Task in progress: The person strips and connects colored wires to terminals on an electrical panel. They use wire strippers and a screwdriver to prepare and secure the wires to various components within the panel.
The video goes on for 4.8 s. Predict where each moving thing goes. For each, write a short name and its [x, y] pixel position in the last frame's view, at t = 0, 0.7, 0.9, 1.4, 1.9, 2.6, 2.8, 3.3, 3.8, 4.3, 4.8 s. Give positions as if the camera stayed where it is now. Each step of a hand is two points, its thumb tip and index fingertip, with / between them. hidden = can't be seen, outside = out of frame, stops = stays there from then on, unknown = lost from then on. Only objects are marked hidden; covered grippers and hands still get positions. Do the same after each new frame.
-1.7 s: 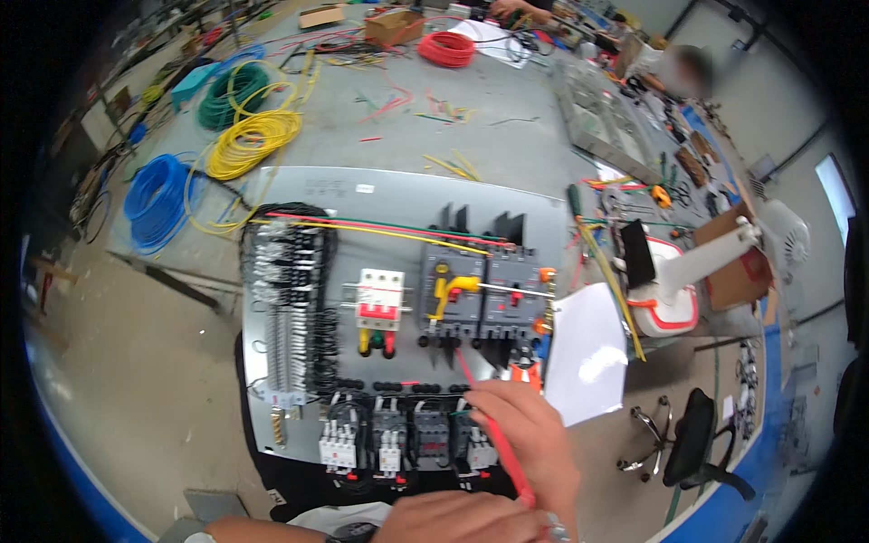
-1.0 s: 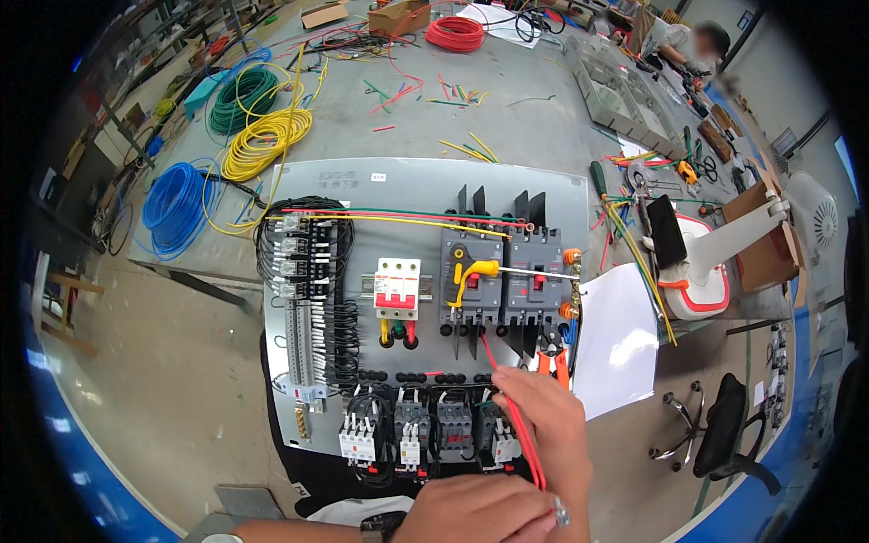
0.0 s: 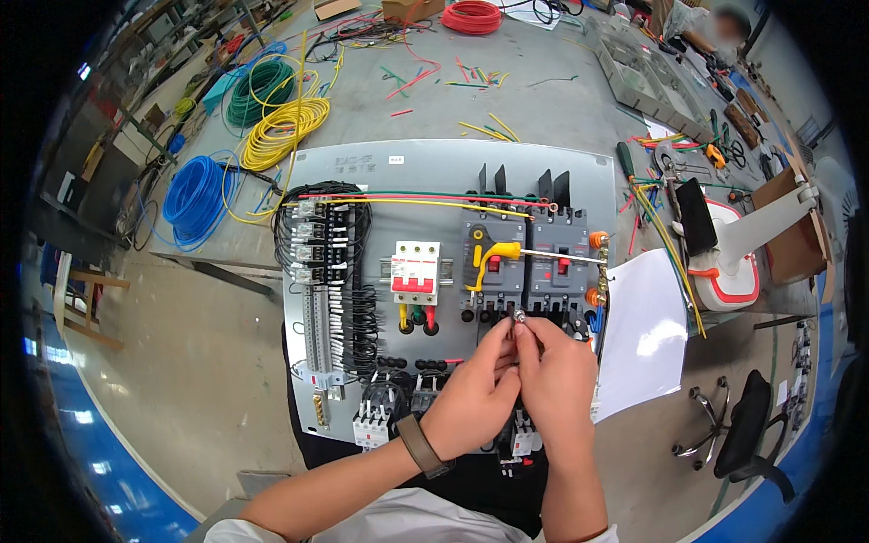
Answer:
yellow and grey T-handle hex wrench: [506, 250] [506, 250] [506, 250] [506, 250] [508, 248] [568, 332] [564, 336] [548, 330] [548, 316] [540, 324] [553, 321]
left hand: [518, 369]/[522, 326] [508, 363]/[511, 344] [501, 343]/[511, 337] [509, 339]/[511, 320] [518, 340]/[513, 317] [522, 345]/[513, 319] [520, 343]/[513, 319] [523, 347]/[512, 318] [523, 348]/[518, 317] [522, 351]/[518, 314] [520, 343]/[518, 313]
right hand: [525, 327]/[524, 330] [516, 317]/[521, 335] [514, 314]/[520, 335] [523, 321]/[528, 336] [536, 261]/[530, 235] [553, 333]/[554, 315] [550, 332]/[552, 319] [545, 336]/[535, 312] [543, 325]/[531, 304] [529, 321]/[520, 301] [519, 314]/[522, 305]

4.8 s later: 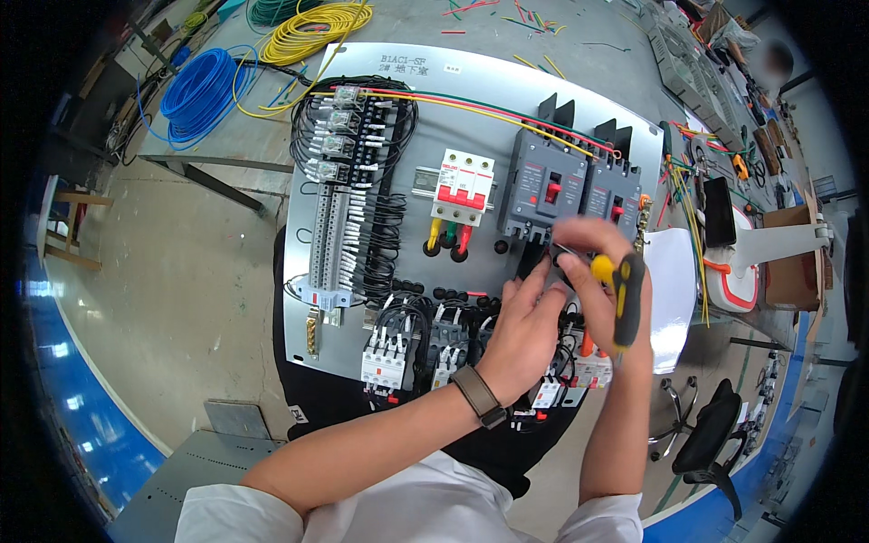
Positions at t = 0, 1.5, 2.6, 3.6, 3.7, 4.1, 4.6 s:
yellow and grey T-handle hex wrench: [603, 269] [600, 263] [590, 258] [607, 265] [605, 274] [608, 269] [579, 259]
left hand: [557, 287]/[552, 257] [563, 300]/[555, 258] outside [565, 325]/[541, 254] [569, 329]/[545, 255] [572, 328]/[545, 249] [570, 326]/[550, 259]
right hand: [567, 255]/[572, 246] [567, 256]/[571, 242] [572, 264]/[573, 249] [640, 255]/[626, 205] [653, 294]/[649, 230] [638, 282]/[624, 257] [603, 297]/[609, 212]

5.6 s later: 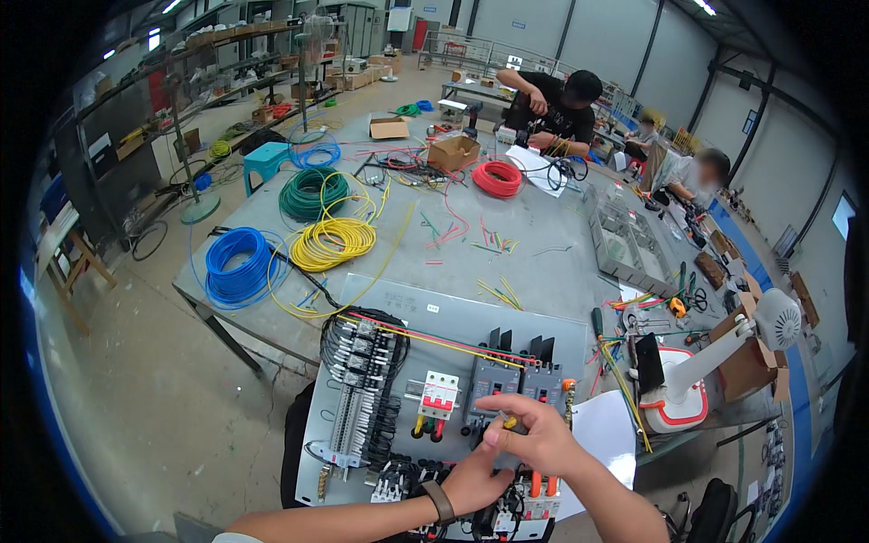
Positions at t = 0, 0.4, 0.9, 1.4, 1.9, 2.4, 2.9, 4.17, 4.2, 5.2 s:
yellow and grey T-handle hex wrench: [509, 424] [490, 428] [503, 425] [517, 419] [524, 410] [518, 405] [510, 419] [500, 429] [500, 427] [441, 538]
left hand: [511, 470]/[510, 446] [508, 476]/[510, 455] [511, 464]/[510, 455] [500, 471]/[502, 457] [510, 465]/[508, 439] [512, 467]/[513, 441] [504, 467]/[504, 449] [495, 475]/[500, 464] [493, 474]/[499, 463] [417, 459]/[439, 462]
right hand: [486, 434]/[477, 410] [472, 445]/[469, 439] [483, 447]/[480, 440] [489, 430]/[507, 426] [500, 414]/[497, 400] [498, 404]/[492, 401] [488, 424]/[482, 417] [479, 446]/[482, 437] [479, 444]/[483, 436] [433, 539]/[415, 521]

